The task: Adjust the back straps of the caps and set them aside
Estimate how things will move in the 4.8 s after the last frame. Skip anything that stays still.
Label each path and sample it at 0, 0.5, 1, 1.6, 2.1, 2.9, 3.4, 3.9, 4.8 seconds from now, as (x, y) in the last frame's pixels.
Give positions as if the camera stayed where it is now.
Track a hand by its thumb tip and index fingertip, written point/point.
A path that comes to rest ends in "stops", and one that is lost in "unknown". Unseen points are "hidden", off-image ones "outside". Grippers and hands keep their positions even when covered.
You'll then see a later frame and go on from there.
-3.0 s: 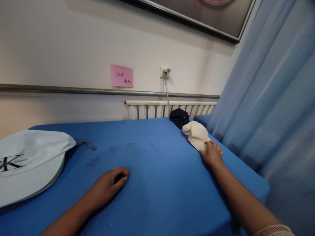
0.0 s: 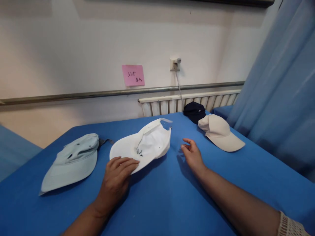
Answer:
white baseball cap with black logo: (145, 146) (145, 146) (151, 159) (168, 142) (170, 144) (170, 145) (168, 144) (163, 144) (162, 146)
left hand: (130, 172)/(138, 169) (113, 173)/(116, 170) (121, 174)/(122, 170) (130, 167)/(122, 150) (144, 169)/(144, 155) (151, 182)/(161, 176) (161, 178)/(163, 183) (161, 167)/(160, 167) (160, 168)/(160, 169)
right hand: (181, 146)/(182, 141) (173, 164)/(176, 147) (166, 171)/(161, 158) (184, 141)/(180, 140) (180, 146)/(178, 145) (168, 169)/(170, 164) (172, 165)/(173, 167) (169, 163)/(171, 165) (168, 171)/(165, 169)

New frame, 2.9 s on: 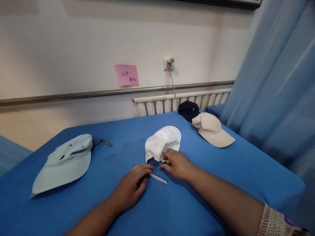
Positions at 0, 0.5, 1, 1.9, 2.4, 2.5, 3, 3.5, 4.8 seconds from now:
white baseball cap with black logo: (163, 143) (162, 143) (157, 142) (157, 144) stops
left hand: (145, 180)/(155, 174) (155, 176)/(157, 180) (154, 165)/(154, 165) (153, 166)/(154, 167) (153, 169)/(154, 170) (153, 170)/(154, 170) (153, 172)/(156, 172) stops
right hand: (162, 166)/(164, 162) (166, 163)/(167, 165) (162, 160)/(164, 163) (162, 168)/(159, 167) (162, 171)/(159, 170) stops

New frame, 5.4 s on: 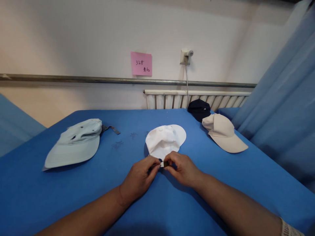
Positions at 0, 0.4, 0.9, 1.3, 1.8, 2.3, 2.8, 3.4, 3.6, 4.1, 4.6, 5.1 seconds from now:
left hand: (158, 167)/(161, 167) (160, 169)/(164, 166) (160, 169)/(163, 165) (161, 169)/(166, 165) (160, 168)/(162, 169) (159, 167)/(161, 166) (158, 168)/(162, 162) (160, 167)/(162, 165) (163, 172)/(166, 166) (161, 165)/(160, 165) (156, 160)/(157, 157) (158, 164)/(158, 163)
right hand: (167, 168)/(165, 165) (168, 167)/(165, 165) (168, 168)/(166, 166) (167, 168)/(167, 166) (167, 169)/(164, 168) (167, 171)/(164, 168) (168, 166)/(166, 163) (166, 167)/(163, 163) (167, 164)/(165, 161) (169, 157)/(170, 158) (169, 159)/(169, 145) (163, 163)/(158, 161)

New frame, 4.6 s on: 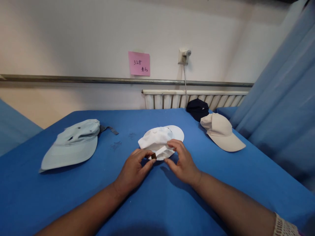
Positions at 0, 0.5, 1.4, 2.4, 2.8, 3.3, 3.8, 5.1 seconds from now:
right hand: (167, 159)/(167, 145) (161, 163)/(156, 161) (161, 162)/(164, 166) (161, 156)/(160, 161) (162, 155)/(163, 159) (163, 156)/(165, 159) (161, 157)/(163, 160) (163, 152)/(158, 163)

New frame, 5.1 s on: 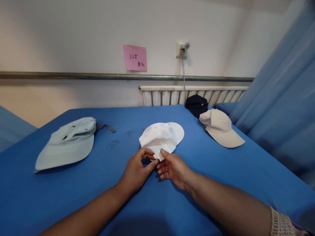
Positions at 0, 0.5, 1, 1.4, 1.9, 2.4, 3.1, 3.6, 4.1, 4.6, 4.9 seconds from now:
white baseball cap with black logo: (160, 138) (161, 137) (160, 137) (160, 137) (160, 137) (160, 138) (160, 138) (159, 139) (158, 140) (155, 142) (154, 142)
left hand: (157, 160)/(154, 156) (158, 162)/(156, 158) (157, 159)/(153, 155) (156, 160)/(153, 156) (156, 160)/(154, 155) (158, 162)/(154, 155) (156, 160)/(153, 156) (155, 162)/(153, 160) (149, 168)/(154, 169) (132, 160)/(136, 162) (137, 153)/(138, 152)
right hand: (161, 150)/(156, 161) (160, 159)/(156, 163) (158, 161)/(156, 161) (163, 159)/(164, 156) (161, 159)/(164, 162) (164, 163)/(165, 165) (163, 163)/(164, 166) (164, 162)/(164, 164) (163, 165)/(161, 167) (166, 152)/(167, 154) (167, 151)/(166, 151)

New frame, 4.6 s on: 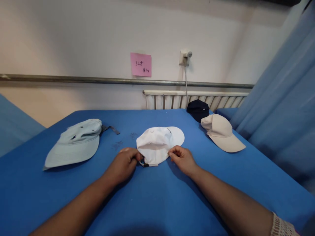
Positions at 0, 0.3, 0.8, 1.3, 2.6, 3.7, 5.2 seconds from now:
white baseball cap with black logo: (158, 144) (157, 144) (157, 145) (152, 147) (151, 149) (173, 107) (177, 115)
left hand: (136, 160)/(140, 162) (141, 154)/(142, 153) (141, 149)/(144, 148) (127, 144)/(126, 146) (133, 151)/(135, 153) (130, 143)/(128, 142) (129, 150)/(131, 147)
right hand: (169, 154)/(170, 156) (169, 153)/(169, 153) (169, 151)/(170, 152) (169, 161)/(170, 162) (180, 143)/(179, 141) (189, 123)/(190, 123) unknown

